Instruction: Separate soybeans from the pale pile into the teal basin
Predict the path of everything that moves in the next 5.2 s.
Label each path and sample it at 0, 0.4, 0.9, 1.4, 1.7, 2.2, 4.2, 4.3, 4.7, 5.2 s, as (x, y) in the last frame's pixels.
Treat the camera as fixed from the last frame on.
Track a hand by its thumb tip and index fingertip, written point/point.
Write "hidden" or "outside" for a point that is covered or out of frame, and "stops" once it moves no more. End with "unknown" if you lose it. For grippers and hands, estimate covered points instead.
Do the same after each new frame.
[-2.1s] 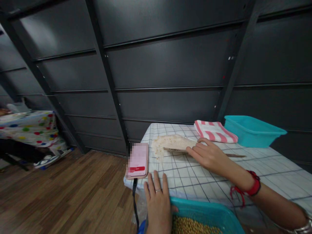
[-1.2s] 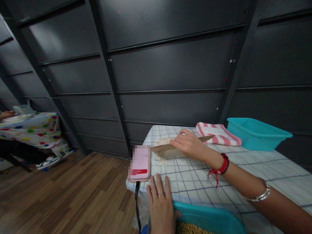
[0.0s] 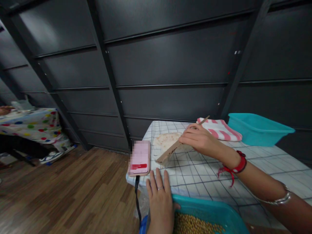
brown cardboard strip: (181, 142) (188, 142) (190, 143) (196, 141) (201, 143) (207, 151) hidden (232, 170) (209, 157) (207, 163)
right hand: (185, 138)/(181, 142) (197, 136)/(189, 142) (200, 136)/(191, 143) (197, 137)/(190, 141) (204, 139)/(195, 143) (214, 147)/(203, 149) unknown

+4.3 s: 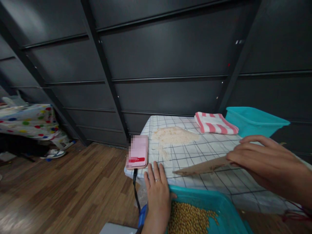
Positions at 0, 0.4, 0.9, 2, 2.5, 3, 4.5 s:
brown cardboard strip: (227, 161) (205, 150) (203, 156) (192, 137) (185, 148) (198, 127) (167, 116)
left hand: (170, 189)/(161, 165) (169, 190)/(160, 165) (171, 189)/(161, 165) (175, 189)/(162, 165) (172, 190)/(161, 165) (170, 190)/(162, 165) (164, 177)/(162, 165)
right hand: (239, 156)/(230, 164) (201, 149)/(195, 150) (197, 153)/(188, 156) (185, 132)/(180, 133) (172, 147)/(169, 149) (193, 120)/(190, 121) (162, 114)/(160, 110)

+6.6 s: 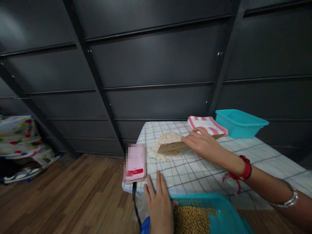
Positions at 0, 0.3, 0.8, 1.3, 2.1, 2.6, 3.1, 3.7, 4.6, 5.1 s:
brown cardboard strip: (189, 143) (193, 147) (201, 149) (204, 149) (207, 154) (211, 157) (210, 158) (210, 164) (213, 168) (202, 159)
right hand: (189, 140)/(183, 142) (196, 144)/(188, 146) (199, 148)/(192, 149) (203, 151)/(195, 151) (212, 152)/(201, 152) (213, 156)/(203, 156) (215, 158)/(205, 158) (218, 163)/(208, 165) (217, 166)/(209, 172) unknown

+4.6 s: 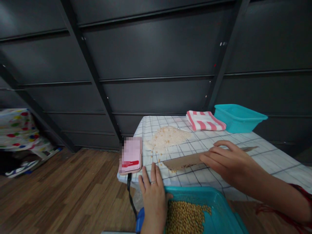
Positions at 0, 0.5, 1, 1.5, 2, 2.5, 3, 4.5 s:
brown cardboard strip: (207, 159) (197, 151) (188, 144) (181, 138) (179, 144) (181, 150) (180, 148) (186, 151)
left hand: (164, 189)/(157, 166) (158, 183)/(157, 166) (162, 186)/(157, 166) (164, 189)/(157, 166) (164, 190)/(156, 166) (165, 191)/(154, 166) (169, 192)/(156, 167) (165, 190)/(158, 165)

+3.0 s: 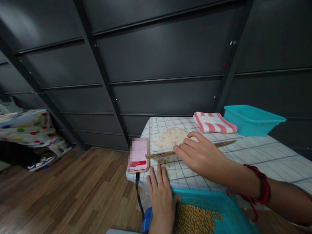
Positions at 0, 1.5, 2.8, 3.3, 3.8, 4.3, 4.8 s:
brown cardboard strip: (189, 150) (195, 153) (199, 153) (199, 152) (200, 152) (201, 152) (194, 154)
left hand: (177, 194)/(164, 168) (173, 191)/(166, 166) (174, 192)/(163, 167) (174, 194)/(161, 169) (174, 193)/(161, 169) (173, 193)/(160, 168) (172, 191)/(157, 166)
right hand: (181, 151)/(178, 153) (192, 153)/(186, 155) (197, 148)/(189, 152) (198, 146)/(190, 151) (202, 146)/(194, 154) (209, 146)/(199, 151) (205, 150)/(197, 154)

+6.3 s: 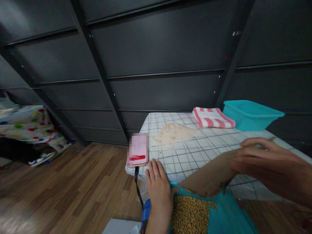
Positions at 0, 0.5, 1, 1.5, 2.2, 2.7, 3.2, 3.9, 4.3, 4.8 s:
brown cardboard strip: hidden (196, 141) (195, 143) (195, 139) (183, 134) (196, 137) (193, 139) (194, 139) (196, 137) (199, 141)
left hand: (167, 183)/(158, 162) (171, 185)/(158, 162) (173, 187)/(158, 161) (173, 187)/(160, 161) (173, 187)/(161, 162) (172, 186)/(161, 162) (173, 186)/(161, 162) (173, 187)/(164, 161) (171, 185)/(162, 163) (173, 187)/(162, 162)

